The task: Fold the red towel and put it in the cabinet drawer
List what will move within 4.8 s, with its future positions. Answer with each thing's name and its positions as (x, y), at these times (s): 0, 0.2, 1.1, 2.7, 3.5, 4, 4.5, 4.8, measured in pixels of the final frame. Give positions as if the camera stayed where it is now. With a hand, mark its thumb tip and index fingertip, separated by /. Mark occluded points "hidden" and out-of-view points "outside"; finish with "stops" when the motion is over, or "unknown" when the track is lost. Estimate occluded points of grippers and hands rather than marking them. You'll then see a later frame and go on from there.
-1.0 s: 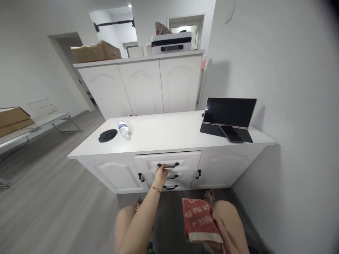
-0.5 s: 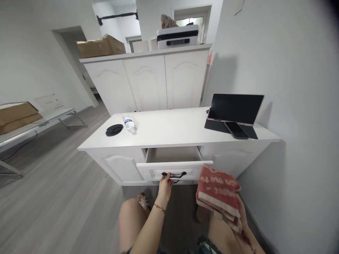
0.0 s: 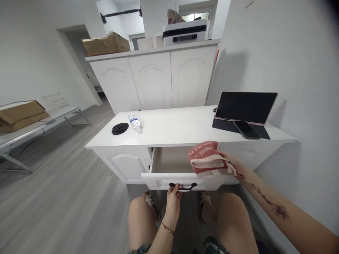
red towel with white lettering: (208, 159) (200, 158) hidden (187, 155) (173, 168) (163, 178) (176, 159) (190, 163)
white drawer with black handle: (183, 181) (184, 184) (183, 193) stops
left hand: (178, 183)/(176, 186) (178, 187)/(177, 190) (179, 195)/(178, 197) stops
right hand: (209, 148)/(206, 154) (202, 149)/(200, 149) unknown

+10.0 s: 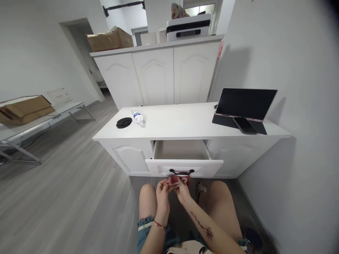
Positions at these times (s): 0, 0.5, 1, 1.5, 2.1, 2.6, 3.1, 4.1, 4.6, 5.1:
red towel with white lettering: (179, 181) (156, 174) (181, 172) (213, 174) (224, 171) hidden hidden (196, 243) hidden hidden
white drawer with black handle: (183, 167) (183, 167) (183, 167) (182, 167) (181, 158) (179, 148) stops
left hand: (169, 183)/(166, 181) (153, 190)/(152, 193) (169, 183)/(166, 182) (180, 171)/(178, 171) (180, 162)/(177, 164) (179, 150)/(176, 153) (180, 149)/(180, 153) (191, 244)/(181, 215) (181, 195)/(177, 189) (175, 165)/(174, 165)
right hand: (176, 177)/(177, 177) (164, 169)/(161, 166) (191, 169)/(186, 163) (223, 171)/(217, 165) (236, 173)/(232, 168) unknown

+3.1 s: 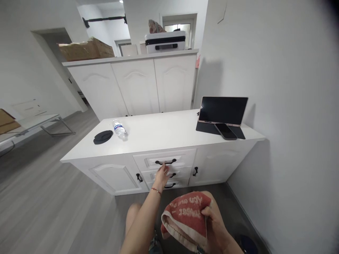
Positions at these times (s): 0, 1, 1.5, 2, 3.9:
red towel with white lettering: hidden outside hidden hidden (191, 177)
left hand: (165, 163)/(166, 168) outside/(169, 250) (169, 219)/(165, 211) (164, 180)/(163, 180) unknown

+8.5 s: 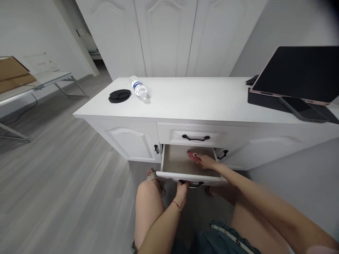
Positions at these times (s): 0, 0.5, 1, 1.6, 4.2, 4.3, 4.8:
red towel with white lettering: (194, 157) (163, 165) (186, 165) (207, 166) (168, 170) (171, 170) (191, 170)
white drawer with black handle: (191, 179) hidden hidden (190, 168) hidden (191, 167) (192, 166)
right hand: (197, 161)/(195, 157) (169, 173)/(165, 172) (190, 174)/(185, 174) (211, 177)/(205, 176) (178, 168)/(177, 165) (180, 167)/(179, 165) (201, 166)/(197, 165)

